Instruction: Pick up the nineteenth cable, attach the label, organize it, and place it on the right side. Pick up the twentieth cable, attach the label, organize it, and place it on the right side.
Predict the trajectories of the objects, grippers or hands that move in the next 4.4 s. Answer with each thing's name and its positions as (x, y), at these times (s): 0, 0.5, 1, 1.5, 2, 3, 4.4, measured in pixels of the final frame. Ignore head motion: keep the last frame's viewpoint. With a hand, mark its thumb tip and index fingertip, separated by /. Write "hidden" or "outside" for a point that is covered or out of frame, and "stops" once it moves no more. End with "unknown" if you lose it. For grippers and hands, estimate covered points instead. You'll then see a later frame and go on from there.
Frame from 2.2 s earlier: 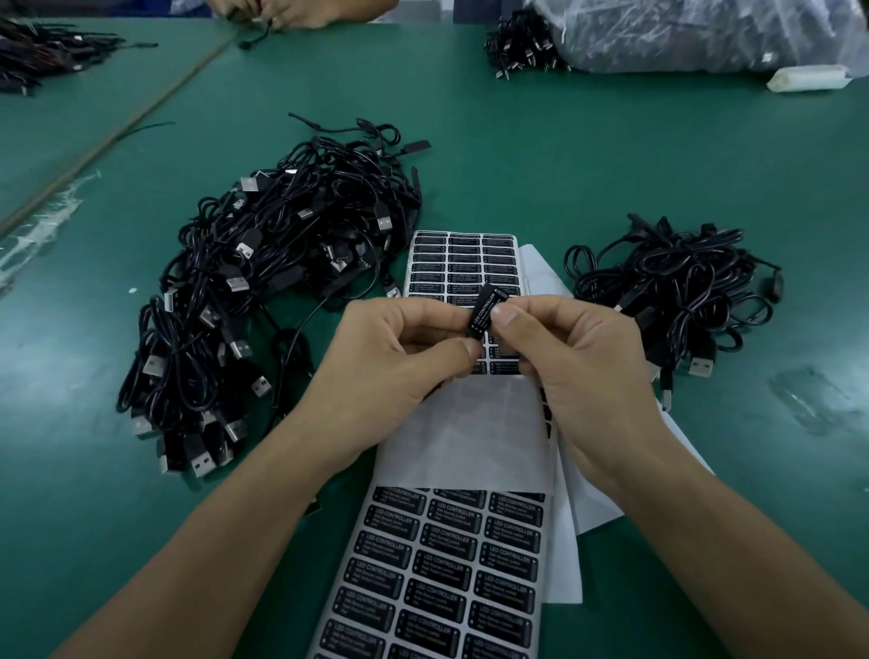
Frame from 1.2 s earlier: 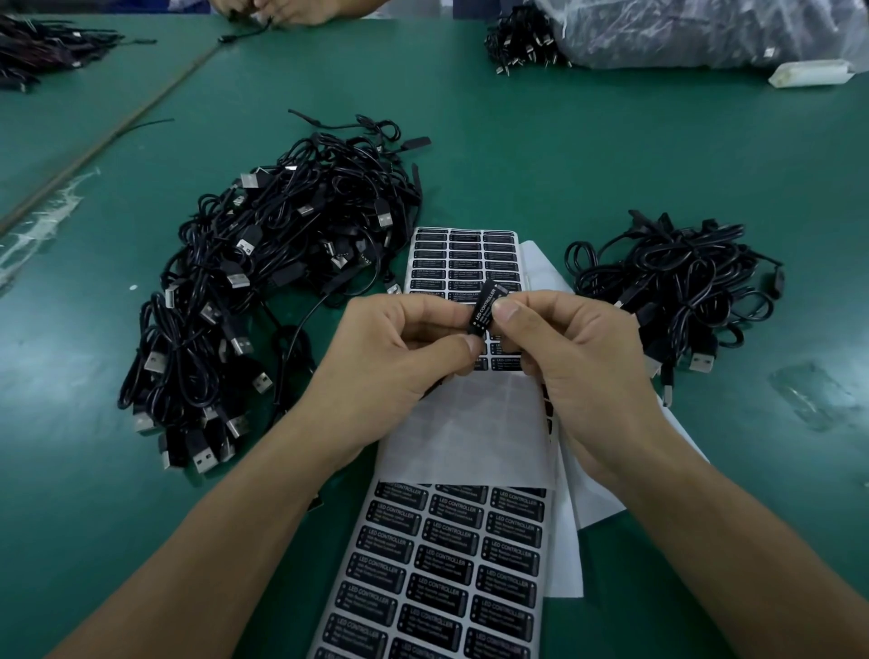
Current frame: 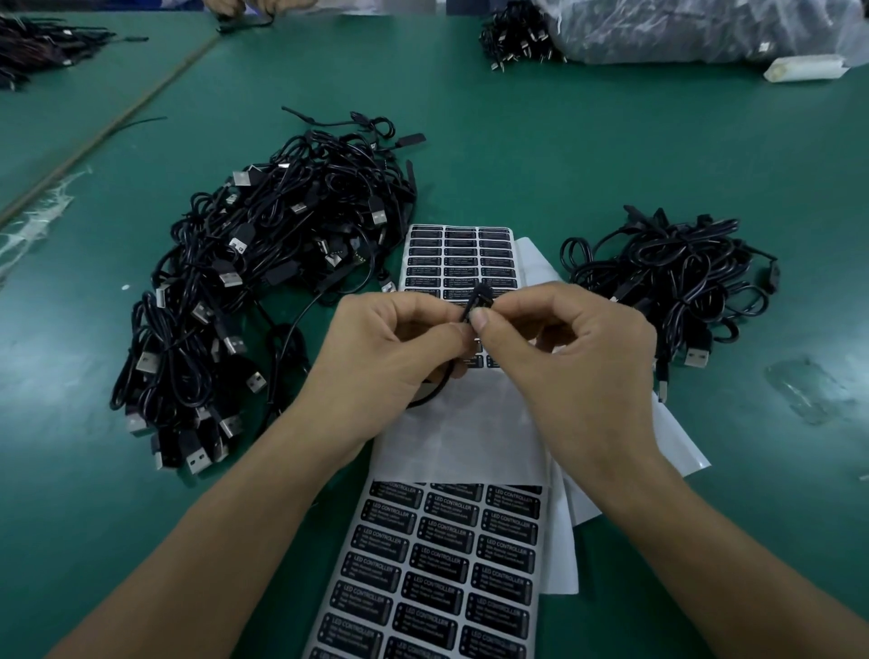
black USB cable: (464, 315) (466, 313) (473, 303) (429, 349) (704, 209) hidden hidden
small black label: (479, 298) (481, 296) (484, 291) (444, 222) (745, 54) hidden hidden
left hand: (472, 327)/(478, 339) (470, 329)/(481, 333) (486, 317)/(484, 328) (443, 250)/(453, 258) (375, 253)/(392, 290) (383, 327)/(340, 347) (259, 184)/(296, 169)
right hand: (474, 313)/(485, 298) (475, 307)/(482, 286) (509, 277)/(476, 313) (401, 388)/(398, 383) (718, 177)/(685, 170) (471, 356)/(456, 356) (425, 381)/(437, 270)

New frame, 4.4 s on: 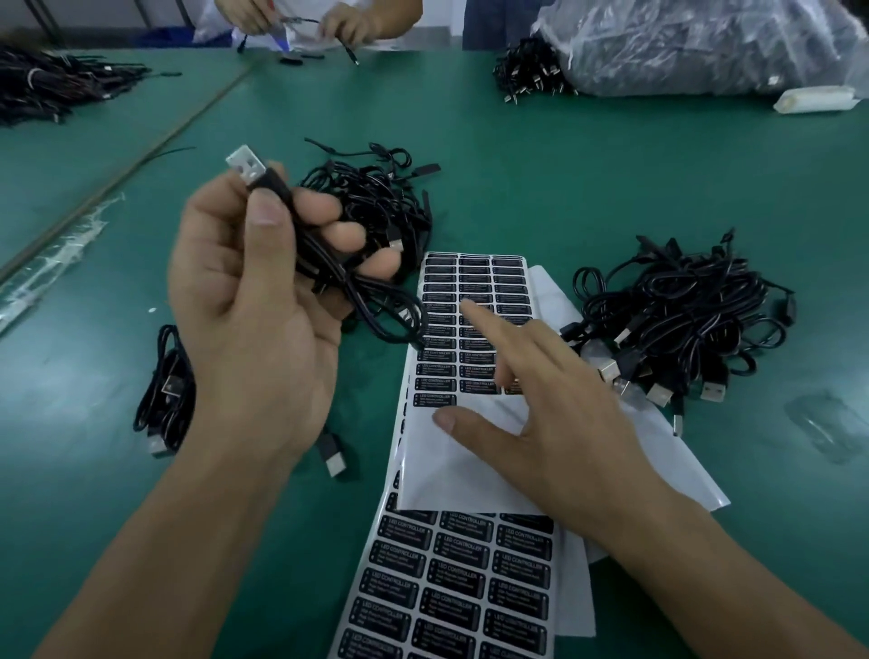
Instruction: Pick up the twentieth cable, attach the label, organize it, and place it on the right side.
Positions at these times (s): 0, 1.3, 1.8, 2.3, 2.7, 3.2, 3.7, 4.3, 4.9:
black USB cable: (346, 279) (488, 354) (445, 312) (450, 321) (449, 331) (446, 329) (453, 336) (451, 334) (446, 326)
small black label: (434, 399) (434, 399) (434, 399) (454, 407) (470, 393) (467, 400) hidden hidden hidden
half-used sheet of black labels: (475, 372) (475, 372) (475, 372) (492, 376) (504, 358) (500, 372) stops
left hand: (289, 217)/(326, 205) (486, 340)/(481, 396) (433, 320)/(438, 334) (436, 328)/(442, 340) (467, 396)/(435, 380) (501, 416)/(452, 376) (492, 407)/(450, 384) (486, 402)/(440, 384) (478, 411)/(435, 383)
right hand: (442, 409)/(455, 298) (483, 372)/(493, 359) (463, 400)/(508, 308) (478, 415)/(517, 314) (499, 378)/(537, 273) (503, 384)/(517, 285) (495, 382)/(512, 295) (493, 381)/(516, 298) (495, 378)/(518, 301)

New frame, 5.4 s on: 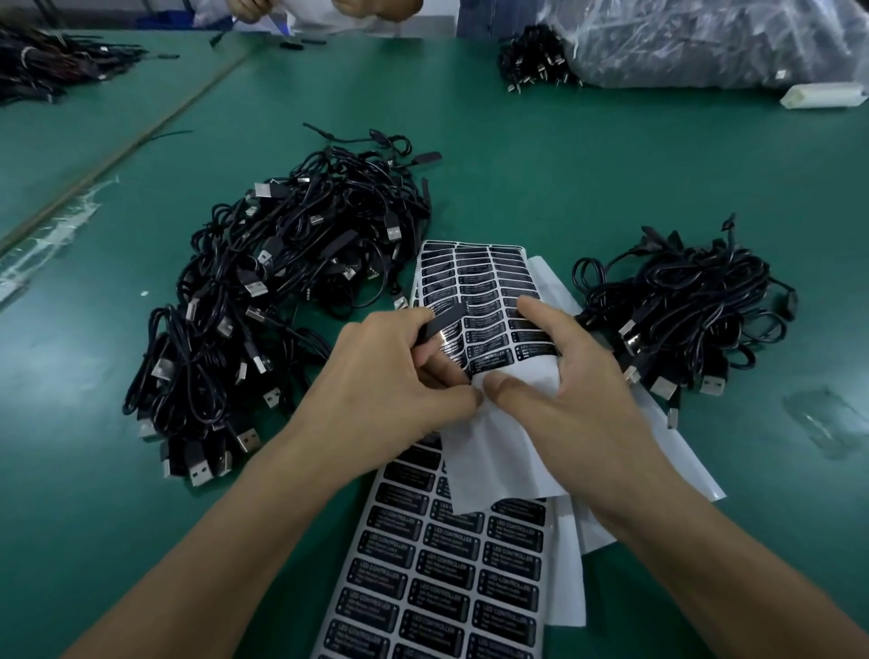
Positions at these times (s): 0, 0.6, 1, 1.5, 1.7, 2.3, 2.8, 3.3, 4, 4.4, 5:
black USB cable: (441, 321) (411, 303) (366, 278) (394, 298) (398, 296) (400, 291) (420, 284) (477, 302) (482, 324) (482, 330) (483, 336)
small black label: hidden hidden (452, 345) (472, 356) (474, 346) (482, 332) (494, 328) (510, 301) (504, 306) (497, 315) (493, 318)
half-used sheet of black labels: (489, 364) (489, 364) (469, 391) stops
left hand: (472, 399)/(439, 377) (446, 373)/(397, 347) (417, 333)/(358, 327) (463, 348)/(390, 335) (454, 327)/(386, 339) (461, 352)/(401, 334) (453, 311)/(442, 349) (462, 309)/(485, 319) (483, 342)/(490, 305) (487, 351)/(495, 316) (494, 358)/(501, 324)
right hand: (484, 371)/(515, 290) (492, 368)/(520, 282) (448, 419)/(500, 302) (468, 369)/(483, 369) (480, 358)/(475, 372) (486, 337)/(481, 330) (498, 328)/(493, 342) (526, 318)/(514, 312) (523, 317)/(508, 309) (503, 324)/(492, 320) (497, 320)/(496, 314)

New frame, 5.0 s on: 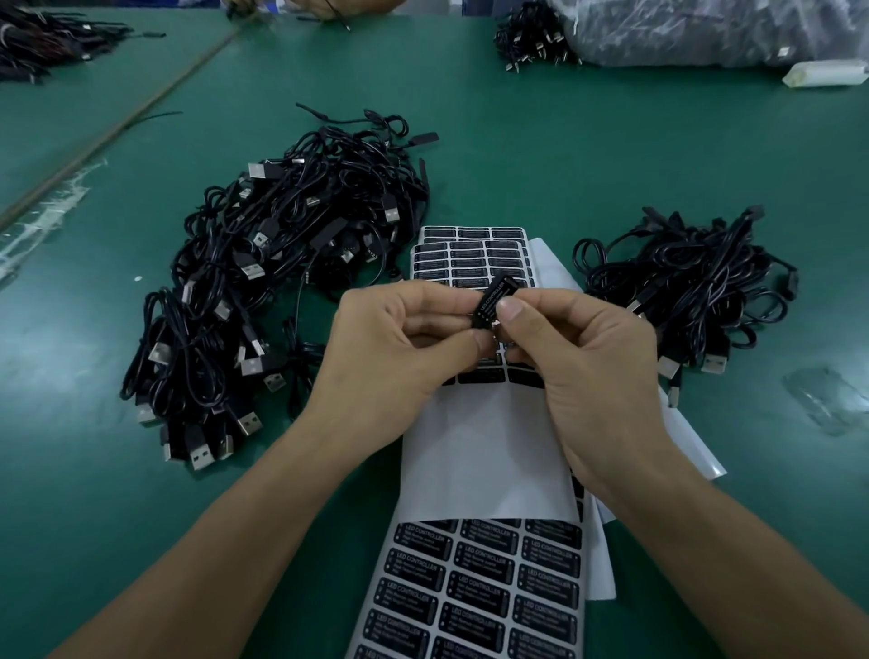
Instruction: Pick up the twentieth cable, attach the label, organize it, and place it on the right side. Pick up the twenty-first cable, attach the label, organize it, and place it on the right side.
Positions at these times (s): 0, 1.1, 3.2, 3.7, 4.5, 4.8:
black USB cable: (483, 317) (478, 310) (470, 308) (468, 294) (653, 256) (720, 274)
half-used sheet of black labels: (482, 375) (482, 375) (506, 343) (505, 319) (491, 344) (495, 364)
left hand: (495, 339)/(502, 304) (479, 326)/(477, 318) (426, 240)/(430, 268) (462, 282)/(433, 336) (510, 349)/(462, 298) (514, 402)/(475, 320)
right hand: (498, 301)/(497, 294) (489, 311)/(524, 276) (479, 301)/(469, 281) (477, 309)/(472, 293) (665, 192)/(632, 170) (752, 205)/(790, 137)

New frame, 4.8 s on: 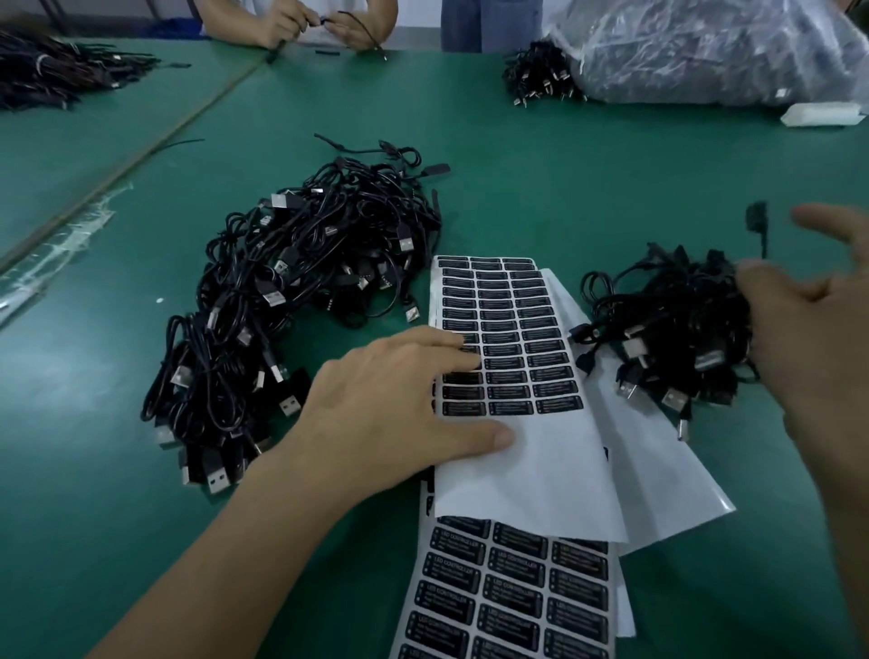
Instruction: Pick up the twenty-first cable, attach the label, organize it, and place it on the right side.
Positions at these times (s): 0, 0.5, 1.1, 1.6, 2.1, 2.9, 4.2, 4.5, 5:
black USB cable: hidden hidden hidden (462, 336) (454, 357) (478, 351) (463, 349) (473, 359) (471, 346)
half-used sheet of black labels: (509, 395) (495, 388) (495, 388) (495, 388) (495, 388) (502, 390) (473, 388) (481, 387) (484, 378)
left hand: (527, 433)/(487, 349) (341, 290)/(355, 279) (381, 288)/(374, 304) (400, 264)/(363, 329) (391, 315)/(381, 342) (502, 355)/(459, 377) (497, 395)/(459, 380) (508, 393)/(471, 385) (507, 392)/(468, 378)
right hand: (756, 249)/(790, 188) (568, 314)/(541, 303) (468, 401)/(449, 377) (468, 396)/(490, 287) (489, 366)/(470, 346) (478, 405)/(522, 331) (508, 386)/(501, 340) (516, 380)/(522, 333) (509, 378)/(531, 346)

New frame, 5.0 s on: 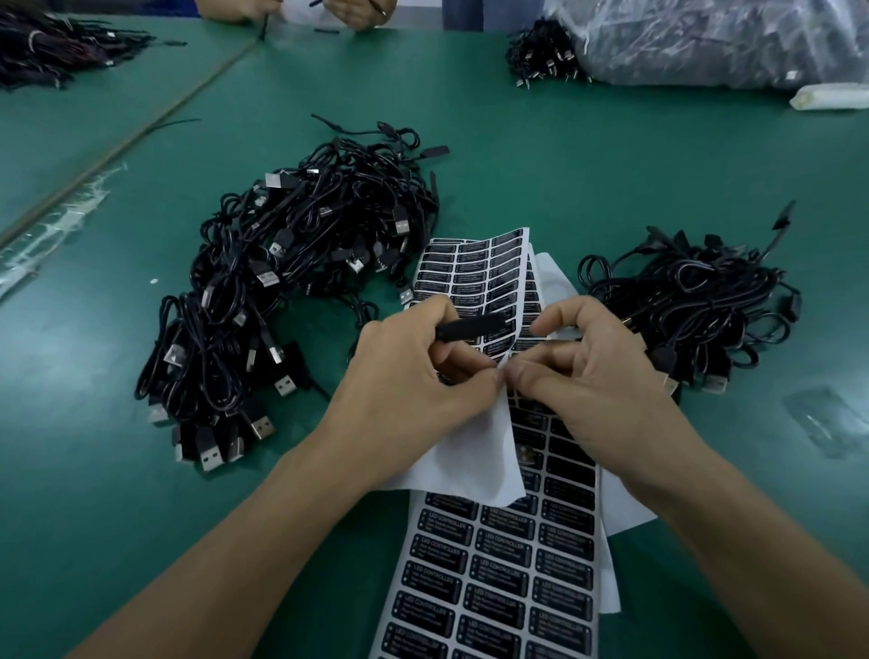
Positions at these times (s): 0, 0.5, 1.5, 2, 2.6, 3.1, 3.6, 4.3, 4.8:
black USB cable: (466, 329) (442, 305) (423, 285) (435, 289) (435, 293) (468, 291) (493, 324) (487, 331) (489, 332)
small black label: (492, 361) (483, 361) (482, 339) (493, 322) (493, 331) (508, 308) (515, 305) (501, 312) (501, 313)
left hand: (502, 375)/(462, 361) (470, 347)/(427, 355) (470, 326)/(403, 331) (479, 336)/(435, 336) (483, 342)/(435, 334) (446, 292)/(469, 345) (500, 341)/(493, 333) (488, 343)/(494, 357) (493, 343)/(496, 362)
right hand: (504, 362)/(526, 329) (529, 363)/(526, 336) (480, 360)/(495, 357) (491, 330)/(487, 333) (489, 335)/(488, 339) (503, 316)/(506, 324) (519, 315)/(512, 314) (502, 320)/(502, 319) (501, 318)/(503, 320)

